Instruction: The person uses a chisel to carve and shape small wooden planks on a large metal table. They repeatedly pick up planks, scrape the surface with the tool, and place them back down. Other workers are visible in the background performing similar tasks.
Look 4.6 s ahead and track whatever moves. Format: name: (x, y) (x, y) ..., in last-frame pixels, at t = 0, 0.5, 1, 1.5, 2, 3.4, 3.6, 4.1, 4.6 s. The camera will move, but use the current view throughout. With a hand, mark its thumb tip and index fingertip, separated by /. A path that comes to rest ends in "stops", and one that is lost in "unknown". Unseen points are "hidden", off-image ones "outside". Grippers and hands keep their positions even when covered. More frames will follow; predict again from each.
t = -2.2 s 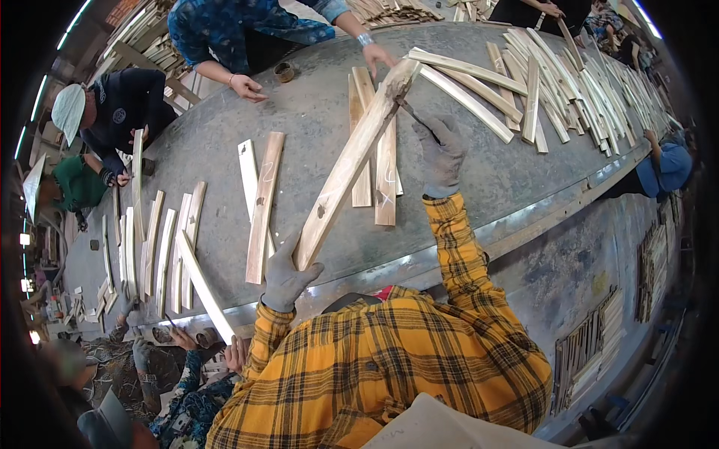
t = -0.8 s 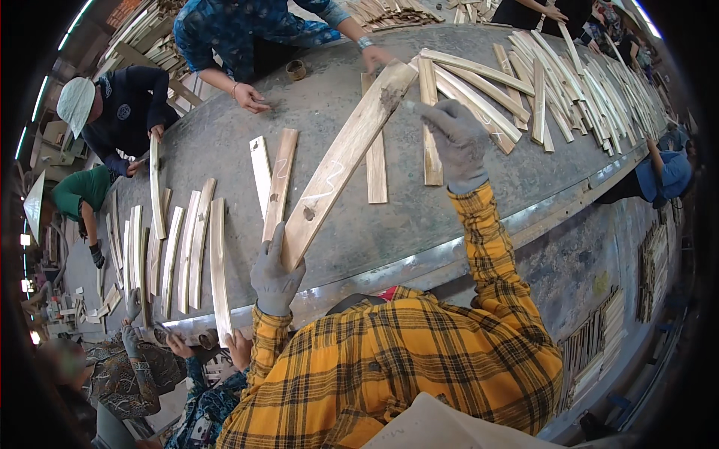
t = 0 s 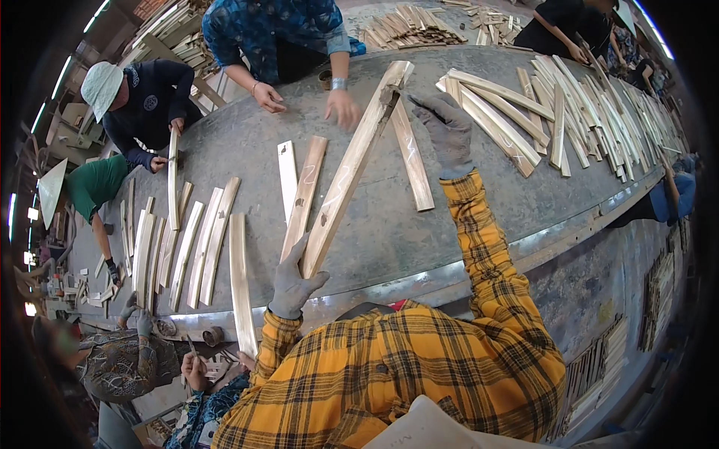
small metal chisel: (407, 97) (395, 111) (422, 135) (422, 162) (431, 162) (368, 203) (370, 208) (367, 194) (409, 230)
wooden plank with dark knots and a stained end: (355, 163) (335, 155) (216, 190) (244, 119) (244, 132) (227, 156) stops
wooden plank with a knot and pinkish tip: (240, 283) (240, 283) (240, 283) (240, 283) (240, 283) (269, 238) (264, 229) (264, 193) (316, 211)
left hand: (327, 276)/(309, 234) (330, 271)/(314, 231) (288, 232)/(284, 226) (269, 141)/(263, 146) (260, 159)/(245, 163) (304, 264)/(321, 260) (302, 264)/(320, 258) (290, 196)/(315, 194) (223, 235)/(205, 236)
right hand: (419, 110)/(417, 95) (400, 122)/(397, 107) (428, 149)/(426, 138) (431, 172)/(427, 165) (438, 173)/(436, 163) (371, 213)/(366, 204) (368, 217)/(367, 211) (349, 209)/(352, 210) (393, 260)/(392, 241)

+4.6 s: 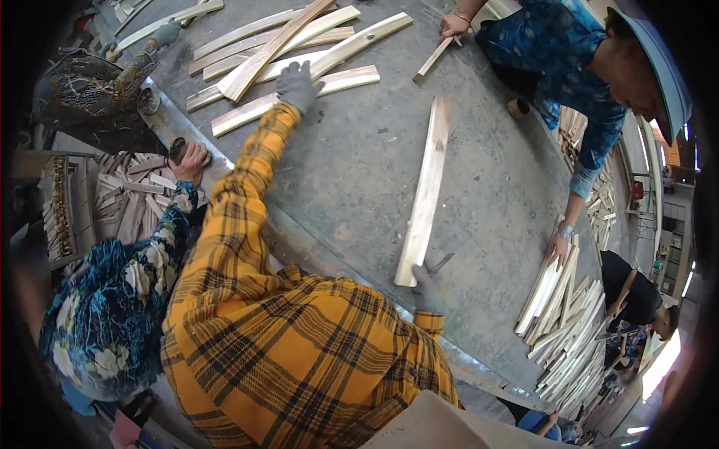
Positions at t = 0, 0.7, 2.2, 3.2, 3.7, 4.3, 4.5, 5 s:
small metal chisel: (440, 265) (439, 270) (433, 206) (447, 206) (442, 199) (431, 224) (459, 235) (519, 248)
wooden plank with a knot and pinkish tip: (426, 189) (460, 211) (517, 264) stops
pale wooden plank with a central knot: (348, 48) (382, 77) (426, 193) (410, 190) (413, 196) (409, 197) (435, 197) (519, 233)
left hand: (323, 84)/(307, 64) (337, 145)/(317, 124) (351, 210)/(361, 171) (357, 200)/(355, 200) (365, 204)/(360, 211) (365, 209)/(363, 212) (382, 205)/(399, 227) (395, 177)/(391, 164)
right hand: (411, 269)/(420, 252) (417, 268)/(422, 259) (422, 215)/(435, 200) (438, 213)/(440, 204) (440, 210)/(442, 195) (431, 222)/(436, 209) (439, 228)/(438, 222) (512, 237)/(520, 236)

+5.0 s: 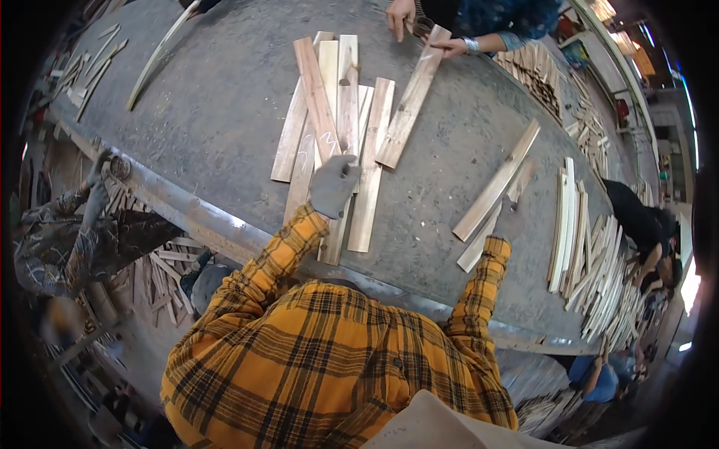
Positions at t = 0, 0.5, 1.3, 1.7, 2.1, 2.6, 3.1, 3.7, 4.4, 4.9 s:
small metal chisel: (511, 202) (358, 180) (423, 210) (431, 210) (411, 210) (416, 201) (434, 209) (503, 274) (467, 243) (441, 221)
reddish wooden plank with a chalk 3: (318, 101) (325, 121) (385, 113) (401, 131) (376, 160) (364, 162) (452, 163) (506, 254) (441, 249) (405, 239)
pale yellowish wooden plank: (329, 84) (329, 84) (342, 102) (346, 122) (351, 168) (348, 175) (448, 159) (489, 199) (498, 244) (498, 244)
left hand: (360, 170)/(354, 159) (326, 160)/(322, 153) (345, 177)/(320, 151) (355, 180)/(333, 150) (332, 180)/(361, 181) (366, 204)/(374, 184) (410, 249)/(399, 214) (448, 226)/(444, 211) (354, 270)/(382, 242) (319, 272)/(347, 237)
right hand: (500, 194)/(509, 190) (347, 186)/(360, 178) (391, 216)/(393, 198) (398, 220)/(401, 206) (385, 216)/(382, 207) (394, 203)/(399, 196) (404, 213)/(428, 196) (486, 269)/(478, 262) (427, 265)/(444, 257) (438, 237)/(443, 221)

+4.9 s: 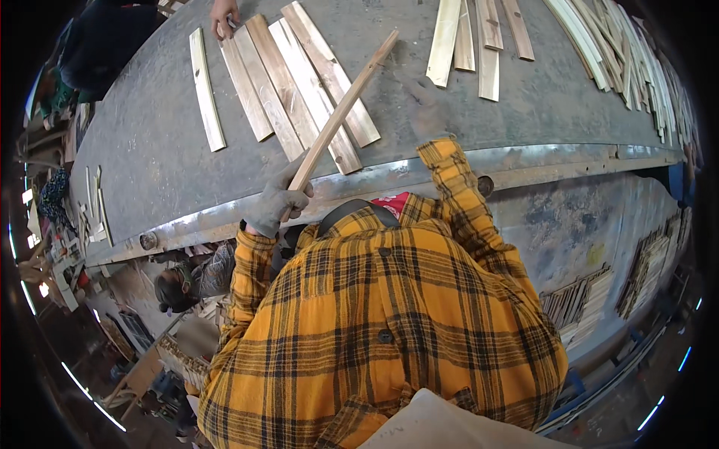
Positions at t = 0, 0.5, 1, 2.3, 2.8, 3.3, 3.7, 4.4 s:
small metal chisel: (402, 76) (411, 85) (421, 95) (383, 126) (417, 109) (404, 118) (377, 91) (420, 101)
reddish wooden plank with a chalk 3: (343, 110) (361, 106) (363, 109) (462, 13) stops
tan wooden plank with knots and a chalk mark: (331, 73) (331, 73) (331, 73) (331, 73) (372, 68) (358, 69) (351, 90) (362, 74)
left hand: (305, 203)/(315, 154) (307, 207)/(322, 161) (314, 193)/(327, 160) (344, 141)/(328, 134) (370, 119)/(371, 115) (381, 134)/(352, 114) (358, 135)/(361, 124) (370, 141)/(357, 121)
right hand: (415, 94)/(403, 74) (429, 100)/(413, 79) (425, 97)/(418, 82) (390, 135)/(407, 106) (398, 135)/(401, 118) (392, 128)/(389, 123) (392, 104)/(376, 85) (390, 108)/(391, 100)

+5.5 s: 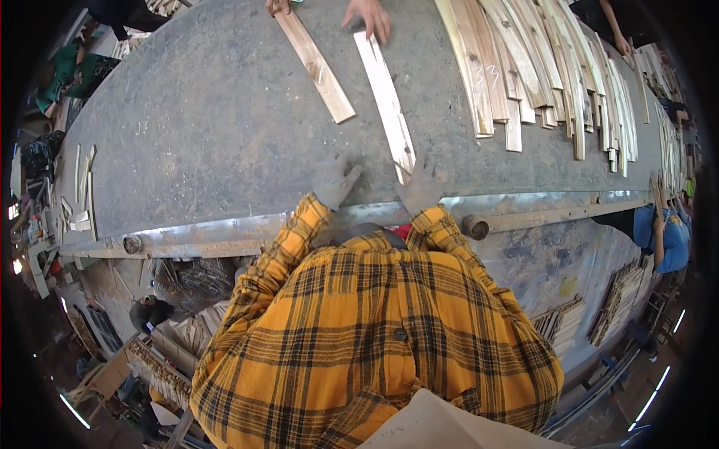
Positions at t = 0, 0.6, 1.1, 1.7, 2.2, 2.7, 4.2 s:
small metal chisel: (404, 172) (447, 179) (487, 187) (466, 218) (464, 217) (474, 217) (424, 130)
long white wooden plank with knots: (389, 107) (368, 119) (381, 144) (409, 172) (413, 166) (436, 165) (433, 153)
left hand: (360, 168)/(355, 155) (368, 158)/(380, 157) (354, 184)/(368, 170) (348, 192)/(354, 199) (347, 195)/(358, 190) (367, 202)/(371, 192) (370, 199)/(380, 182)
right hand: (397, 186)/(423, 147) (377, 186)/(402, 152) (490, 203)/(490, 193) (474, 221)/(476, 223) (470, 224)/(471, 223) (479, 222)/(475, 223) (437, 151)/(433, 131)

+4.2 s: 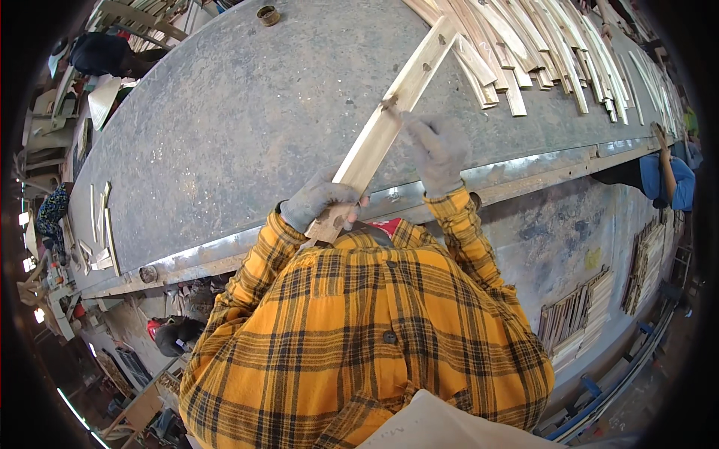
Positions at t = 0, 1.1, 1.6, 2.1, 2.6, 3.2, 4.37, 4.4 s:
small metal chisel: (400, 114) (401, 113) (405, 129) (489, 184) (454, 204) (443, 190) (405, 154) (404, 155)
long white wooden plank with knots: (381, 126) (371, 121) (372, 110) (402, 155) (400, 172) (399, 171) (393, 153) (393, 152)
left hand: (355, 194)/(365, 176) (351, 197)/(354, 178) (342, 195)/(340, 155) (358, 210)/(368, 177) (349, 219)/(362, 190) (354, 225)/(368, 190) (349, 220)/(360, 175) (350, 220)/(361, 175)
right hand: (418, 133)/(408, 113) (412, 133)/(401, 113) (411, 142)/(396, 131) (487, 193)/(485, 185) (457, 207)/(460, 209) (446, 198)/(447, 190) (418, 175)/(410, 161) (417, 175)/(410, 161)

